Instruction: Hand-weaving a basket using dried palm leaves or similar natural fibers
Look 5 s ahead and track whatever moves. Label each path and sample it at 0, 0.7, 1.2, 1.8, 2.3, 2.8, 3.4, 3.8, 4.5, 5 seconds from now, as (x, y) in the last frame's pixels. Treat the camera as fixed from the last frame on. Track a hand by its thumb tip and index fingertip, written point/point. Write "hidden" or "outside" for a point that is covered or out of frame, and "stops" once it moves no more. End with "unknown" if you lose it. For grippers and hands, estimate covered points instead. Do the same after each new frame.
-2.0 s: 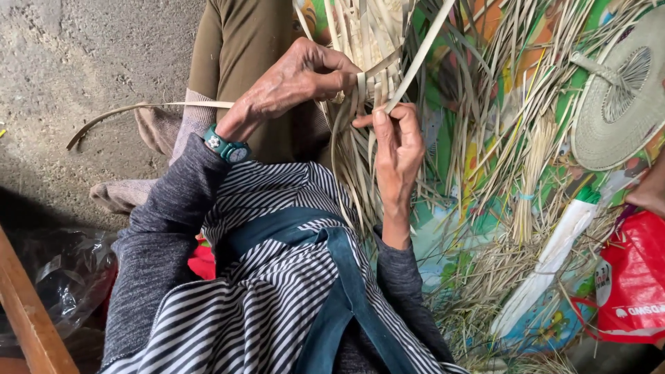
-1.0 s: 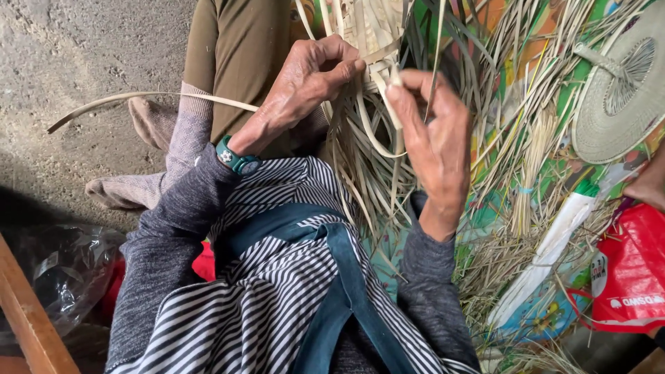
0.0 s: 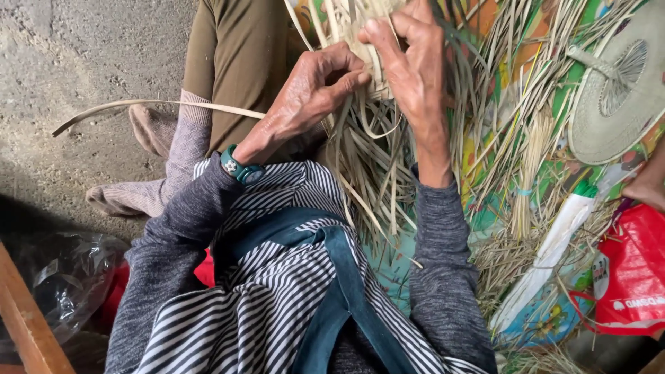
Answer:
partly woven palm-leaf basket: (372, 50) (367, 50) (367, 46) (364, 54) (364, 55) (358, 57) (358, 59) (360, 59) (361, 60) (365, 57)
left hand: (370, 82)/(362, 93) (371, 80)/(356, 90) (373, 87)/(362, 98) (353, 76)/(345, 83) (359, 96)/(363, 72) (363, 86)/(367, 80) (369, 90)/(367, 84) (363, 91)/(371, 85) (362, 78)/(351, 91) (365, 77)/(361, 85)
right hand: (365, 29)/(363, 41) (370, 51)/(385, 30) (364, 54)/(375, 61) (385, 97)/(380, 102) (385, 103)/(374, 107) (402, 90)/(409, 82) (364, 68)/(375, 68) (373, 64)/(384, 67) (384, 84)/(390, 100) (367, 98)/(363, 97)

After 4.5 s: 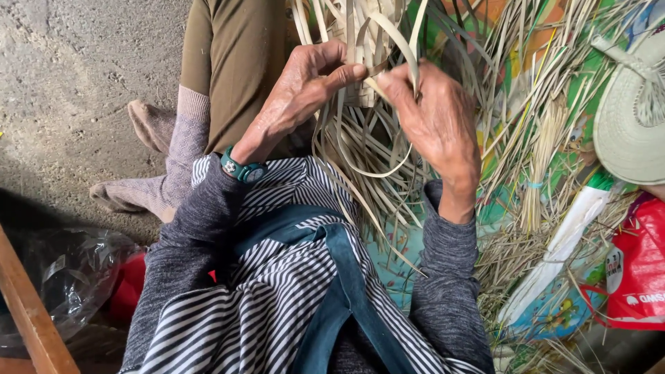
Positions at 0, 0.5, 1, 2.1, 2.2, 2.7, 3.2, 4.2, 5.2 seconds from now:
partly woven palm-leaf basket: (362, 52) (366, 49) (365, 50) (363, 47) (359, 46) (351, 44) (357, 46) (358, 52) (342, 55)
left hand: (362, 71)/(352, 85) (366, 69)/(362, 78) (374, 91)/(365, 89) (370, 94)/(353, 89) (367, 93)/(332, 99) (362, 89)/(349, 97) (354, 82)/(363, 74) (357, 78)/(352, 92) (339, 71)/(340, 76)
right hand: (386, 77)/(393, 93) (368, 92)/(364, 91) (372, 45)/(365, 51) (363, 63)/(374, 59) (355, 55)/(369, 49) (364, 60)/(373, 34) (400, 98)/(401, 75) (389, 129)/(385, 134) (364, 104)/(362, 116)

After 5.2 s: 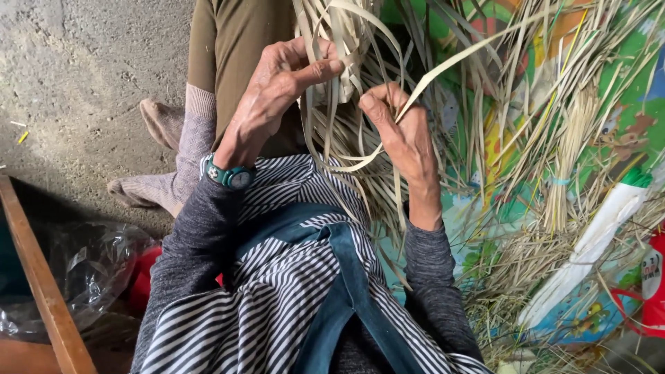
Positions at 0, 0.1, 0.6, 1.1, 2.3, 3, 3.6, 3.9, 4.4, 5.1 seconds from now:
partly woven palm-leaf basket: (343, 50) (340, 47) (346, 52) (339, 47) (334, 47) (334, 43) (327, 46) (329, 43) (318, 20) (328, 2)
left hand: (338, 67)/(340, 72) (338, 63)/(340, 67) (345, 64)/(346, 57) (343, 62)/(336, 71) (320, 54)/(323, 53) (329, 65)/(334, 53) (338, 91)/(325, 93) (336, 99)/(323, 98) (320, 102)/(313, 93) (321, 69)/(311, 66)
right hand: (367, 101)/(366, 113) (366, 102)/(366, 112) (358, 50)/(351, 46) (389, 38)/(378, 24) (359, 82)/(349, 75) (319, 49)/(331, 24) (323, 41)/(333, 32) (317, 36)/(329, 21) (304, 89)/(314, 74) (321, 27)/(348, 48)

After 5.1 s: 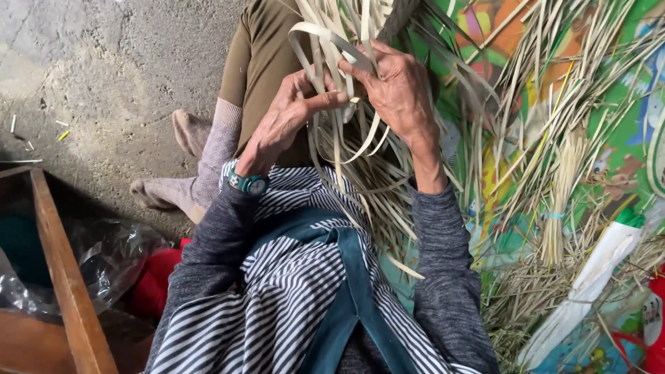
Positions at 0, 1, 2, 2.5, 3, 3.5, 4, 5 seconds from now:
partly woven palm-leaf basket: (353, 50) (357, 60) (374, 65) (390, 74) (396, 74) (381, 87) (372, 77) (363, 79)
left hand: (344, 103)/(335, 100) (349, 97)/(339, 105) (367, 100)/(357, 83) (388, 95)/(384, 99) (392, 103)/(390, 97) (383, 76)/(374, 75) (308, 21)/outside (354, 65)/(359, 69)
right hand: (346, 69)/(367, 87) (367, 110)/(364, 127) (387, 105)/(396, 104) (494, 159)/(572, 141) (316, 150)/(389, 100) (370, 158)/(390, 131) (366, 166)/(370, 158) (385, 182)/(392, 172)

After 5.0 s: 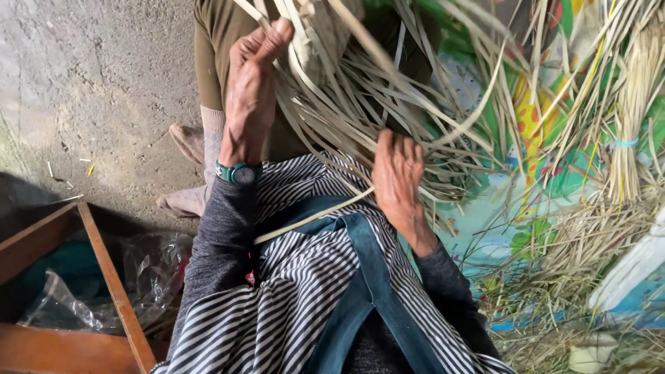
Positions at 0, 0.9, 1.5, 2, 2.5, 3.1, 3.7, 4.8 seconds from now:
partly woven palm-leaf basket: (317, 44) (299, 25) (274, 18) (286, 20) (299, 25) (298, 22) (308, 19) (291, 42)
left hand: (284, 34)/(297, 35) (263, 62)/(281, 33) (278, 61)/(278, 60) (293, 69)/(287, 83) (292, 78)/(285, 99) (296, 57)/(309, 48) (303, 63)/(307, 62) (268, 65)/(274, 76)
right hand: (381, 150)/(386, 137) (410, 108)/(408, 81) (256, 40)/(268, 37) (269, 29)/(275, 23) unknown

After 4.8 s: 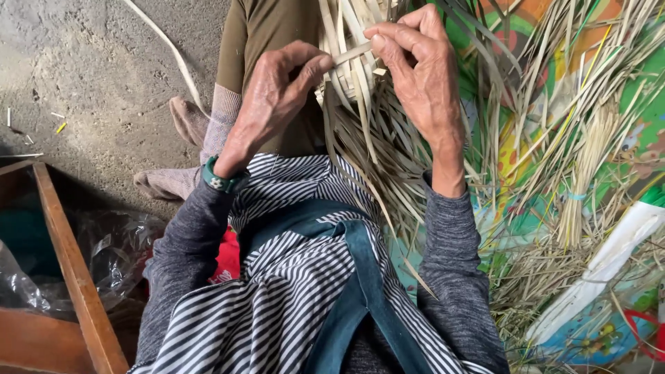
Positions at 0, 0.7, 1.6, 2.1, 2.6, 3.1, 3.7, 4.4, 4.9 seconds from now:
partly woven palm-leaf basket: (359, 50) (352, 48) (367, 53) (370, 55) (370, 55) (379, 52) (381, 52) (372, 55) (368, 56)
left hand: (331, 66)/(326, 77) (335, 80)/(336, 77) (337, 81)/(343, 83) (351, 83)/(350, 76) (343, 80)/(335, 74) (360, 73)/(362, 81) (354, 69)/(357, 71) (354, 67)/(356, 69) (367, 74)/(366, 79)
right hand: (370, 39)/(366, 28) (349, 33)/(357, 34) (358, 113)/(356, 115) (369, 108)/(365, 113) (368, 106)/(364, 113) (372, 112)/(370, 107) (375, 122)/(382, 114) (373, 129)/(380, 130) (367, 28)/(372, 40)

